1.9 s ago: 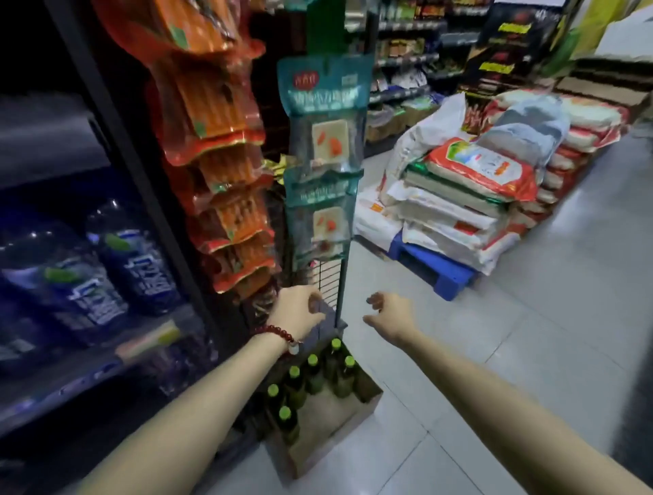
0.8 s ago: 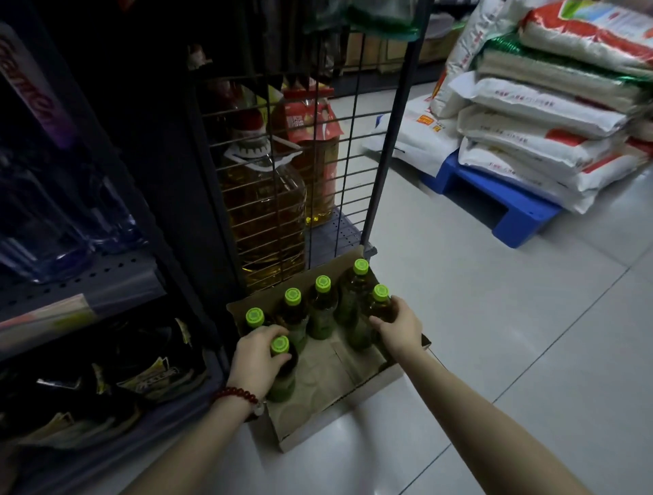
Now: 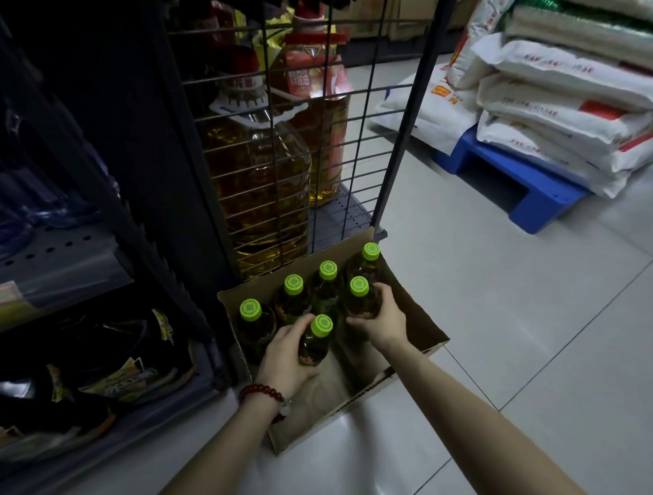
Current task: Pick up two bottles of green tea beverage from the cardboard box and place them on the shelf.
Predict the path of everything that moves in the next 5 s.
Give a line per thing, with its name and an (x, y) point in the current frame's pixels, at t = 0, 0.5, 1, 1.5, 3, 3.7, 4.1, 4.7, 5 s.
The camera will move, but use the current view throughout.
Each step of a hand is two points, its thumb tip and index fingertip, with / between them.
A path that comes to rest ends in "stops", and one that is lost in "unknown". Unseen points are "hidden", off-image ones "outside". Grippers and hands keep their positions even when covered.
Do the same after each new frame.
green tea bottle with green cap: (313, 349) (309, 348) (309, 284) hidden hidden hidden hidden hidden hidden
green tea bottle with green cap: (358, 309) (370, 310) (376, 271) outside hidden hidden hidden hidden hidden
left hand: (322, 369)/(314, 312) (331, 347)/(308, 302) (337, 285)/(308, 256) outside unknown
right hand: (348, 321)/(369, 286) (352, 306)/(381, 288) (356, 266)/(379, 242) outside unknown

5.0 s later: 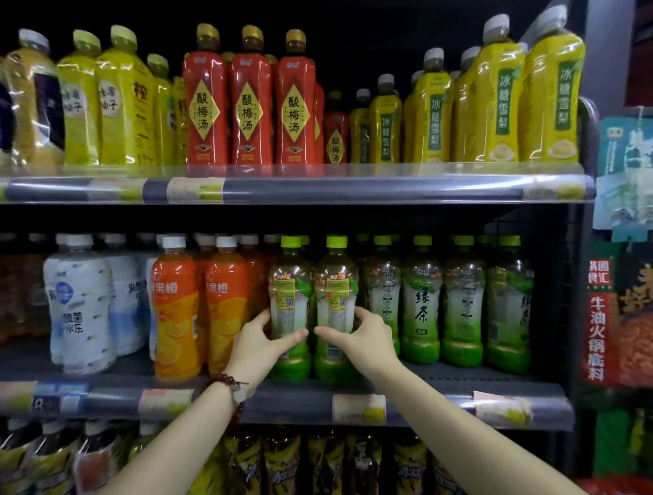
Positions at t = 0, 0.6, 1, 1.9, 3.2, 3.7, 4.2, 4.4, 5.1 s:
green tea bottle with green cap: (291, 308) (293, 310) (304, 309) stops
green tea bottle with green cap: (336, 308) (345, 314) (356, 307) stops
left hand: (308, 331)/(293, 310) (306, 343)/(279, 320) (329, 369)/(324, 343) outside outside outside outside outside outside
right hand: (315, 325)/(341, 307) (321, 340)/(347, 323) (401, 371)/(406, 347) outside outside outside outside outside outside

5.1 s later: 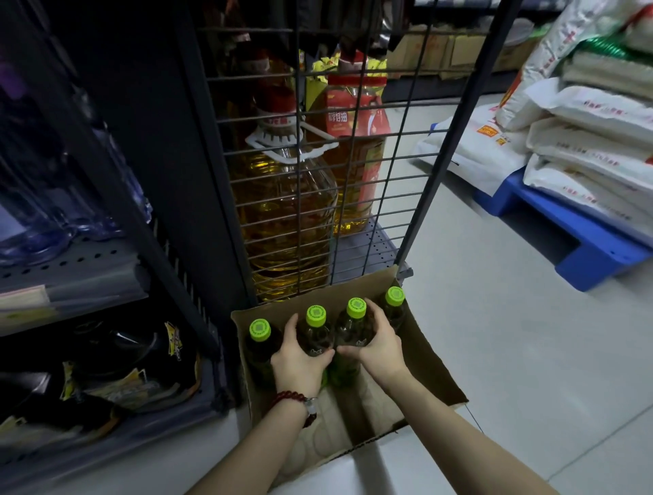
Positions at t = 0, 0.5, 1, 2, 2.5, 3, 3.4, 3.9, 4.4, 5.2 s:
green tea bottle with green cap: (315, 342) (315, 315) hidden hidden hidden hidden hidden hidden hidden hidden
green tea bottle with green cap: (350, 340) (367, 319) outside hidden hidden hidden hidden hidden hidden hidden
left hand: (335, 348)/(301, 315) (341, 327)/(313, 276) outside unknown
right hand: (337, 350)/(358, 305) (346, 333)/(371, 278) outside unknown

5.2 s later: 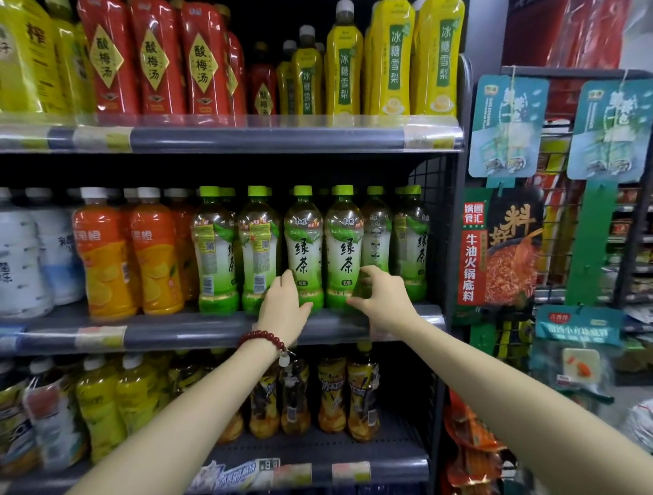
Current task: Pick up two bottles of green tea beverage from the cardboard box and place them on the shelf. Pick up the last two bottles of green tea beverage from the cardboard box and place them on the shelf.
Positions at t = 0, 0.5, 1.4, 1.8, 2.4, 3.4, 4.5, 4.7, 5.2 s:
left hand: (311, 298)/(289, 266) (377, 345)/(373, 320) outside outside outside outside outside outside outside
right hand: (345, 297)/(361, 267) (412, 338)/(408, 316) outside outside outside outside outside outside outside

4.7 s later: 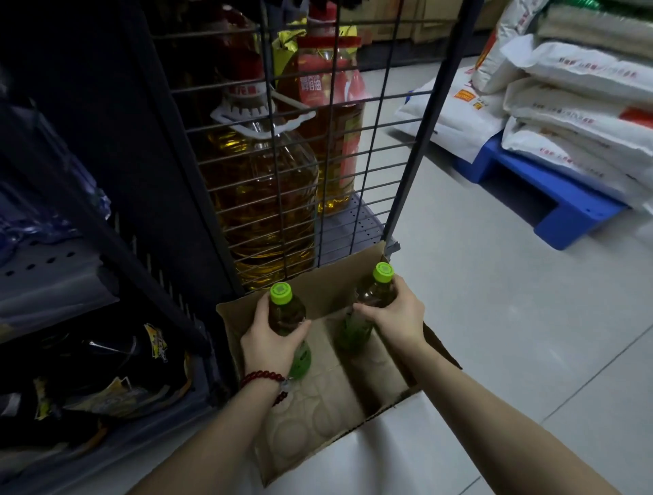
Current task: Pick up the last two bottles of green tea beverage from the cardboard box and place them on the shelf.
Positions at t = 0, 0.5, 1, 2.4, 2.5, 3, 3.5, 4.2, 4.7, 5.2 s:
green tea bottle with green cap: (290, 329) (331, 223) hidden hidden hidden hidden hidden hidden hidden hidden
green tea bottle with green cap: (369, 304) (418, 210) hidden hidden hidden hidden hidden hidden hidden hidden
left hand: (310, 321)/(277, 290) (378, 202)/(327, 138) unknown
right hand: (353, 304)/(379, 272) (395, 199)/(424, 147) unknown

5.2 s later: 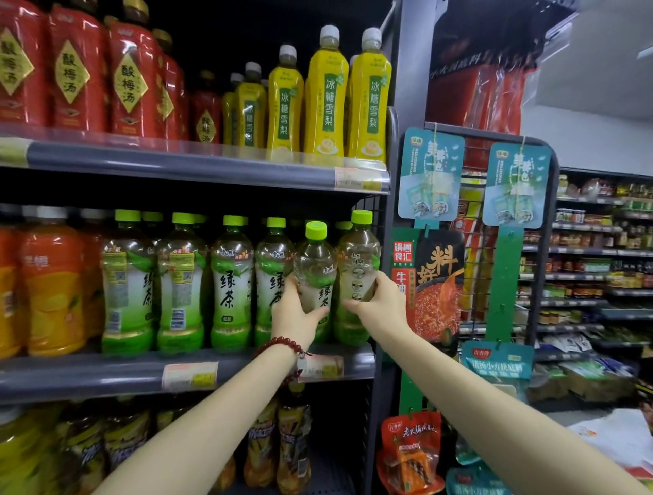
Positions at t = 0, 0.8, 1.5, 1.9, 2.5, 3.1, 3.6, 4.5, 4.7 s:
green tea bottle with green cap: (233, 284) (233, 284) (233, 284) (233, 284) (233, 284) (233, 284) (233, 284) (221, 279) (221, 279)
green tea bottle with green cap: (272, 276) (272, 276) (272, 276) (272, 276) (272, 276) (272, 276) (272, 276) (246, 277) (248, 280)
left hand: (328, 305)/(301, 279) (317, 291)/(289, 283) (316, 303)/(289, 280) (314, 303)/(293, 281) (310, 306)/(289, 283) (299, 326)/(293, 303) (225, 323)/(218, 306) (236, 306)/(217, 302) (237, 306)/(219, 302)
right hand: (342, 299)/(357, 278) (339, 311)/(351, 298) (351, 310)/(360, 305) (344, 311)/(364, 291) (343, 313)/(364, 296) (353, 340)/(356, 333) (280, 333)/(288, 326) (254, 313)/(278, 313) (255, 313)/(279, 315)

